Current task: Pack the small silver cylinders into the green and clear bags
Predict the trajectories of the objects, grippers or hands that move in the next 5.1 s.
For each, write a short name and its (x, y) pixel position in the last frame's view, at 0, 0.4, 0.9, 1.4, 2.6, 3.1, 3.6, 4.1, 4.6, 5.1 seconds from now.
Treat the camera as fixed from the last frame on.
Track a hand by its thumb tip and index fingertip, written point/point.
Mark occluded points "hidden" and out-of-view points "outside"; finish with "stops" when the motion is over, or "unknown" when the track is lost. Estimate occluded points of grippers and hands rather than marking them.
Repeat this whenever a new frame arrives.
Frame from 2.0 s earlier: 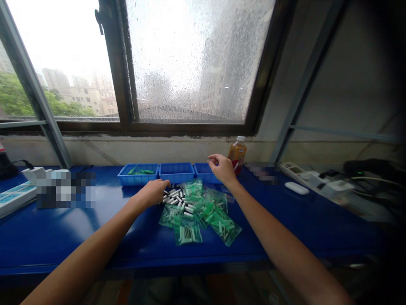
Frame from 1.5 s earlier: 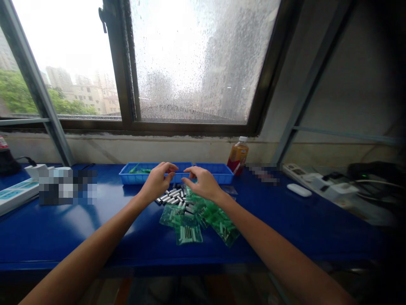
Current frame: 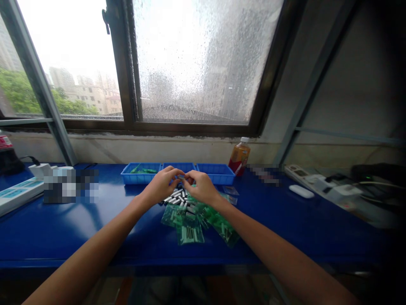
small silver cylinder: hidden hidden hidden hidden hidden hidden (170, 185) (180, 181) (181, 179) (180, 177)
left hand: (178, 179)/(185, 176) (180, 179)/(186, 177) (181, 178)/(185, 174) (180, 179)/(185, 175) (181, 178)/(186, 174) (172, 183)/(177, 183) (166, 186)/(168, 187) (177, 181)/(180, 180) (176, 180)/(181, 180) (179, 179)/(182, 176)
right hand: (184, 181)/(184, 182) (185, 181)/(189, 186) (183, 178)/(187, 183) (184, 178)/(185, 182) (185, 175)/(185, 183) (189, 173)/(190, 173) (190, 173)/(193, 171) (181, 182)/(181, 183) (182, 183)/(181, 181) (183, 177)/(183, 184)

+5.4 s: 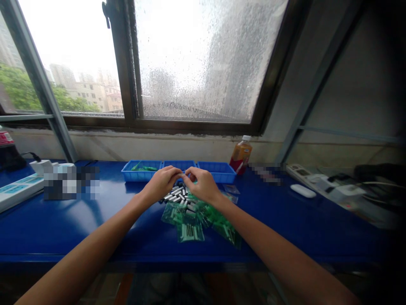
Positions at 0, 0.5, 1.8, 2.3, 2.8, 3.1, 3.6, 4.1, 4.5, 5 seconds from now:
small silver cylinder: (183, 174) (186, 173) (183, 174) (183, 174) (181, 172) (194, 168) hidden hidden hidden hidden
small silver cylinder: hidden hidden hidden hidden hidden hidden (172, 183) (179, 180) (179, 176) (180, 175)
left hand: (180, 174)/(183, 174) (183, 177)/(186, 174) (180, 176)/(185, 174) (179, 174)/(182, 176) (177, 172)/(175, 181) (163, 194)/(163, 196) (169, 183)/(171, 185) (176, 179)/(179, 181) (176, 178)/(179, 175) (177, 175)/(180, 173)
right hand: (183, 176)/(185, 178) (186, 173)/(187, 179) (184, 177)/(186, 182) (184, 176)/(185, 180) (185, 175)/(186, 176) (194, 167)/(197, 170) (188, 175)/(190, 174) (182, 183)/(183, 181) (183, 178)/(186, 180) (183, 178)/(186, 181)

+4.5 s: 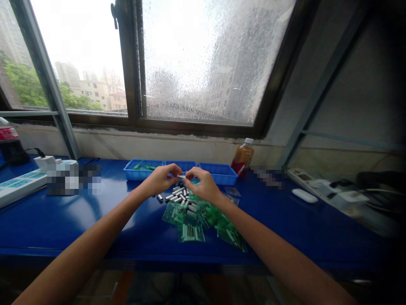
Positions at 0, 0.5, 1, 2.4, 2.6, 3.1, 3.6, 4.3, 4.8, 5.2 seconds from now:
left hand: (178, 179)/(181, 175) (180, 175)/(182, 173) (181, 175)/(181, 178) (182, 175)/(177, 183) (182, 175)/(177, 184) (178, 179)/(183, 177) (181, 176)/(176, 185) (182, 177)/(182, 180) (180, 175)/(177, 180) (182, 175)/(178, 184)

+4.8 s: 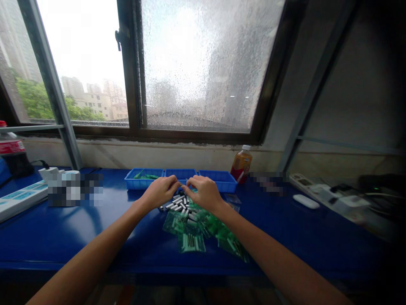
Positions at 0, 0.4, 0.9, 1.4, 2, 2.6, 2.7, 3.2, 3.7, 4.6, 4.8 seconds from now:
small silver cylinder: (182, 186) (182, 184) (184, 185) (183, 184) (182, 184) (206, 172) (207, 173) hidden hidden hidden hidden
left hand: (180, 183)/(177, 189) (181, 183)/(177, 193) (182, 184)/(181, 190) (180, 185)/(184, 183) (180, 181)/(178, 190) (162, 205)/(164, 204) (164, 202)/(165, 202) (176, 188)/(178, 189) (179, 189)/(182, 186) (181, 189)/(183, 186) (180, 186)/(184, 186)
right hand: (184, 186)/(188, 188) (184, 190)/(183, 187) (184, 189)/(186, 189) (184, 187)/(187, 190) (184, 188)/(183, 184) (207, 172)/(209, 174) (208, 173)/(209, 174) (185, 190)/(186, 184) (183, 191)/(183, 190) (184, 186)/(186, 191) (184, 188)/(183, 183)

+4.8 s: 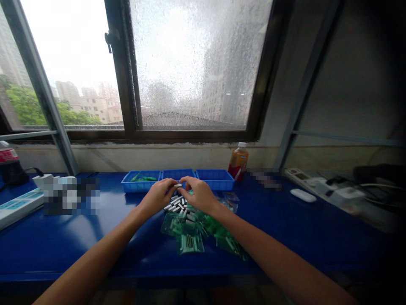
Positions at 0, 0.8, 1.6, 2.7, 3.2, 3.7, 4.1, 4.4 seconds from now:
left hand: (176, 187)/(180, 186) (175, 185)/(175, 194) (180, 190)/(182, 186) (177, 186)/(179, 192) (176, 187)/(178, 191) (172, 202)/(171, 199) (168, 205)/(163, 203) (172, 191)/(173, 192)
right hand: (180, 188)/(180, 184) (180, 189)/(181, 187) (183, 183)/(186, 190) (180, 186)/(186, 191) (182, 185)/(187, 192) (206, 171)/(210, 175) (203, 173)/(208, 180) (181, 184)/(184, 189)

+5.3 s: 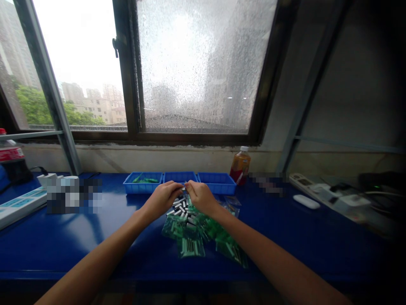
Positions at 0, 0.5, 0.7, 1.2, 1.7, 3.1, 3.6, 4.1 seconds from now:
left hand: (182, 190)/(185, 189) (179, 187)/(182, 185) (179, 188)/(182, 185) (180, 189)/(182, 183) (179, 185)/(180, 187) (175, 203)/(173, 202) (174, 204)/(174, 203) (174, 188)/(173, 197)
right hand: (186, 183)/(188, 193) (183, 188)/(184, 189) (184, 184)/(186, 192) (183, 184)/(183, 189) (183, 186)/(182, 187) (206, 179)/(205, 178) (185, 188)/(184, 188) (180, 194)/(179, 192)

